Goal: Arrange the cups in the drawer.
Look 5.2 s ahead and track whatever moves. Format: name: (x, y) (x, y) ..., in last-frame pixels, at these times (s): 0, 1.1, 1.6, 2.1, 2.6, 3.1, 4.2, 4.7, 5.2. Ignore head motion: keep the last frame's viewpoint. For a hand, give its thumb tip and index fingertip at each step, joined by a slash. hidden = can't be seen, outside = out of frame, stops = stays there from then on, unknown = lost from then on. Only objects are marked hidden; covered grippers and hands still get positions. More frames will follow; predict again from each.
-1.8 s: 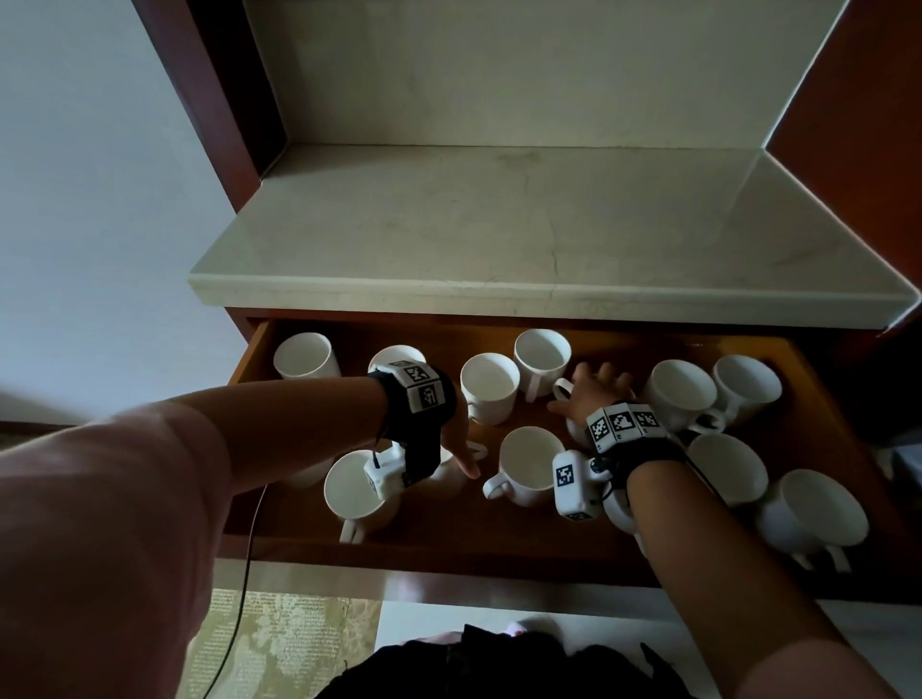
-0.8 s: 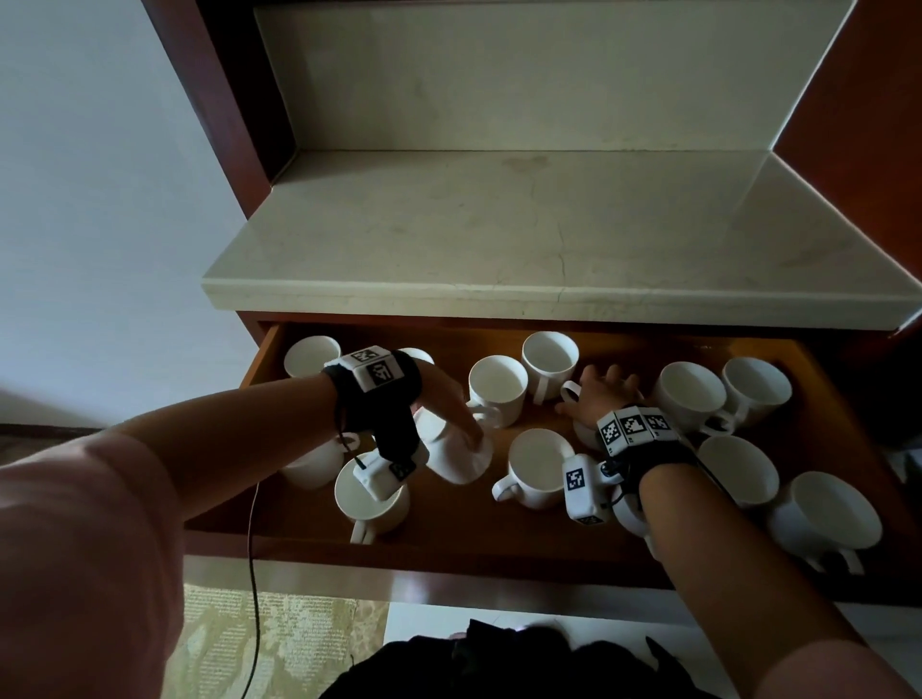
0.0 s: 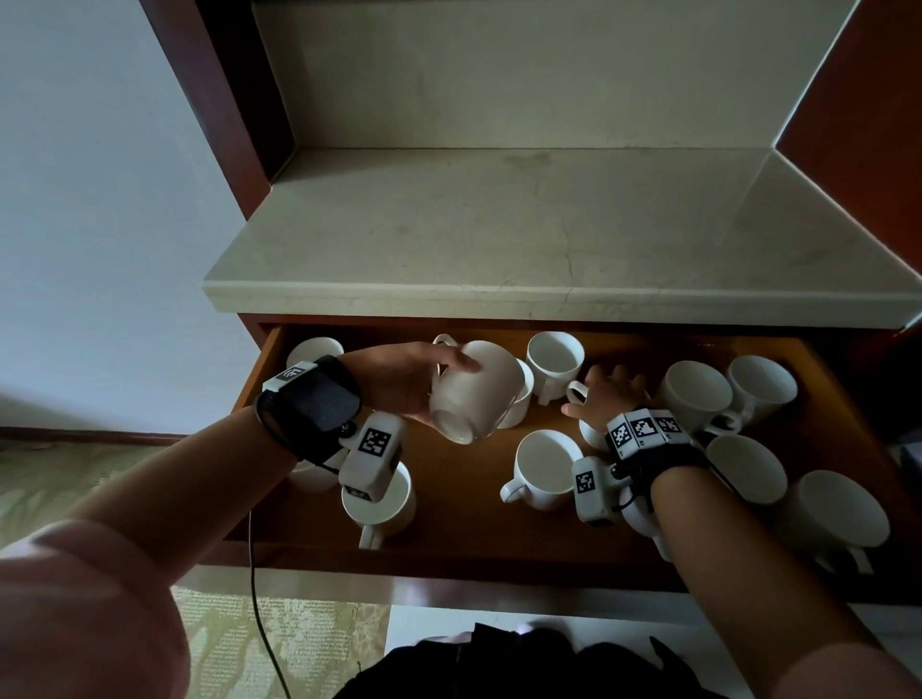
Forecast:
white mug: (475, 391) (474, 386) (475, 413) (474, 438) (473, 457) stops
left hand: (477, 375)/(481, 373) (471, 389)/(475, 330) (469, 445)/(492, 372) (458, 471)/(495, 396) (458, 489)/(503, 420) (454, 492)/(501, 419) (461, 457)/(490, 405) (404, 375)/(398, 373) (350, 451)/(327, 426)

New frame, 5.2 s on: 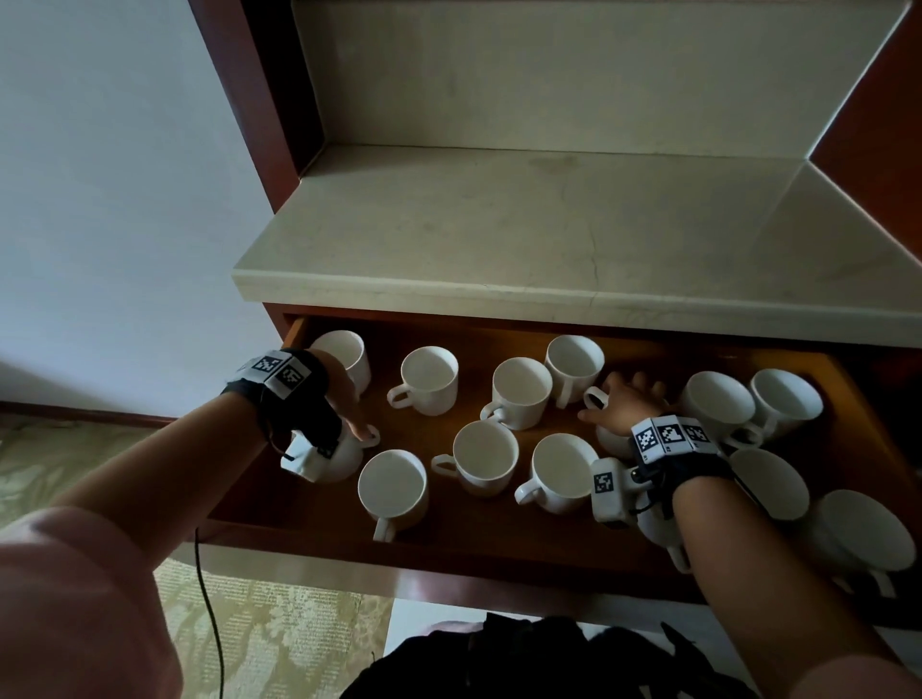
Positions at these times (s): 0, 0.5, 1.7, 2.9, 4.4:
white mug: (336, 451) (343, 450) (371, 373) (366, 398) (357, 424)
left hand: (368, 443)/(345, 418) (365, 459)/(346, 430) (384, 375)/(398, 345) (360, 418)/(355, 390) (338, 449)/(385, 393)

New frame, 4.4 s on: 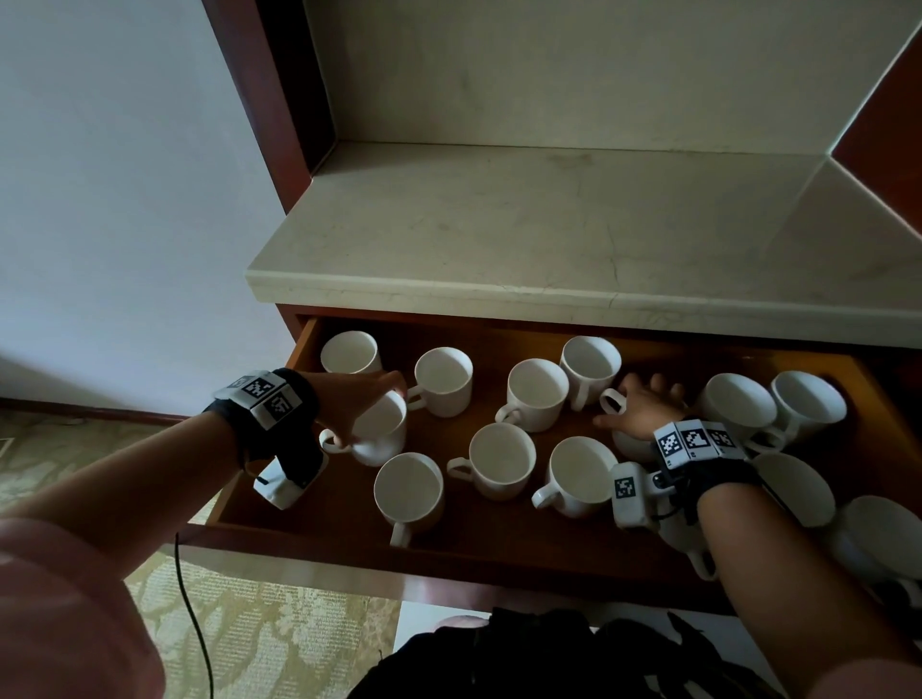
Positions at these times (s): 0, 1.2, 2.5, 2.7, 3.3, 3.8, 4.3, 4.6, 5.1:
left hand: (353, 452)/(399, 395) (352, 462)/(404, 386) (388, 354)/(373, 337) (389, 355)/(364, 323) (373, 364)/(360, 329) (369, 368)/(367, 331) (365, 372)/(353, 331) stops
right hand: (594, 420)/(626, 389) (593, 420)/(627, 387) (519, 369)/(554, 349) (488, 376)/(527, 344) (499, 390)/(519, 355) stops

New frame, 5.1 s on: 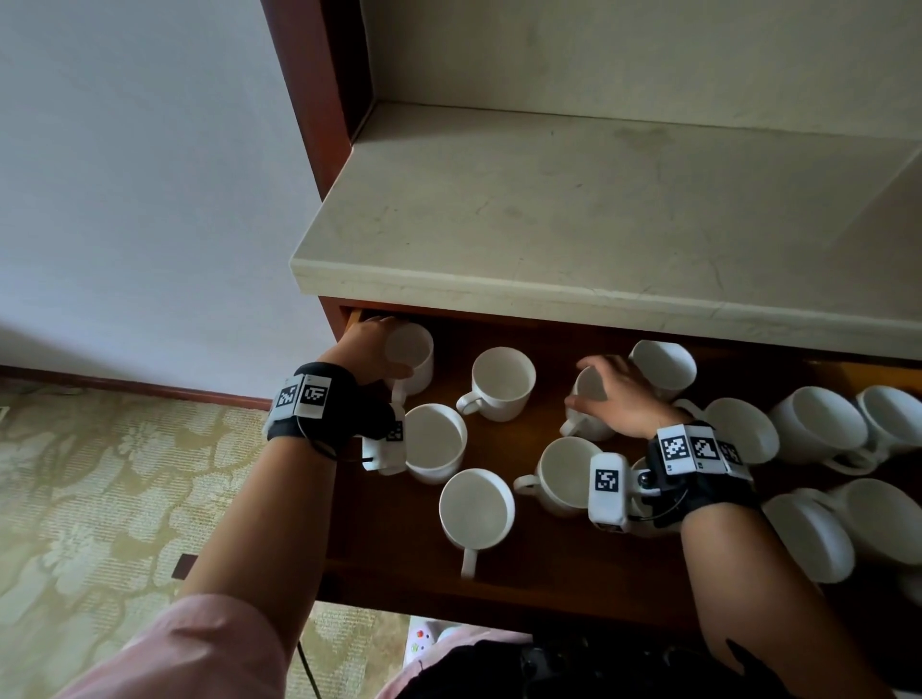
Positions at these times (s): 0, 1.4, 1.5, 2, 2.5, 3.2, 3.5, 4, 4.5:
left hand: (412, 371)/(407, 322) (449, 413)/(457, 409) (445, 410)/(450, 405) (410, 404)/(426, 395) (405, 404)/(422, 395) (458, 366)/(467, 352) (472, 366)/(484, 346) (485, 353)/(492, 345) (471, 347)/(497, 339)

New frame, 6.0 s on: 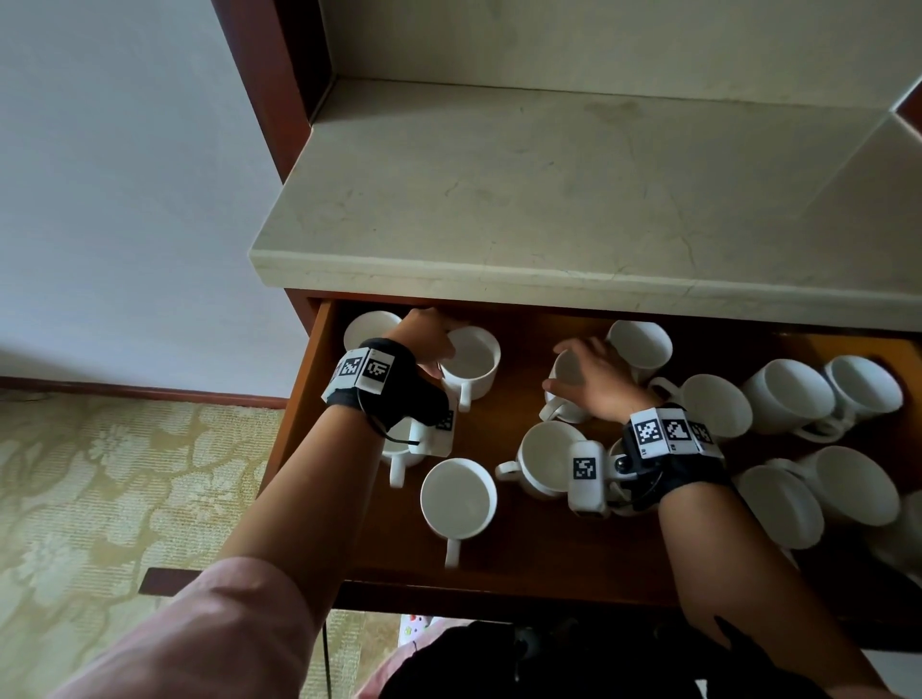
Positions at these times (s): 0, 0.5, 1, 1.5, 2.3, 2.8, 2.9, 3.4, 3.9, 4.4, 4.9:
left hand: (440, 356)/(461, 330) (441, 355)/(463, 327) (443, 348)/(435, 334) (480, 437)/(500, 436) (462, 458)/(480, 457) (459, 459)/(479, 458) (460, 459)/(479, 457) (461, 459)/(478, 456) (481, 404)/(498, 341) (474, 413)/(477, 328) (468, 415)/(468, 333)
right hand: (543, 381)/(555, 349) (543, 381)/(556, 349) (544, 380)/(551, 347) (544, 378)/(548, 351) (544, 379)/(547, 349) (543, 379)/(546, 350) (544, 379)/(547, 349) (544, 379)/(547, 351) (542, 381)/(547, 351) (568, 381)/(578, 365) (571, 462)/(583, 447)

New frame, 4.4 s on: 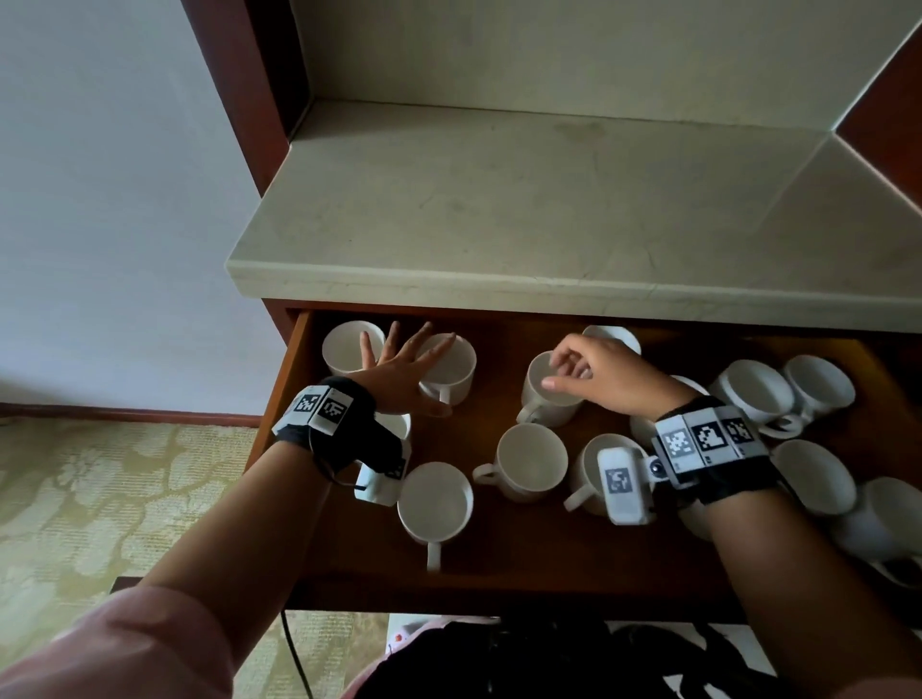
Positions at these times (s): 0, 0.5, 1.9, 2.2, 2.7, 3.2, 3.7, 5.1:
right hand: (541, 384)/(550, 368) (546, 462)/(558, 448) (544, 446)/(553, 439) (542, 441)/(547, 434) (545, 438)/(548, 436) (537, 431)/(542, 434) (529, 433)/(531, 435) (570, 364)/(564, 359)

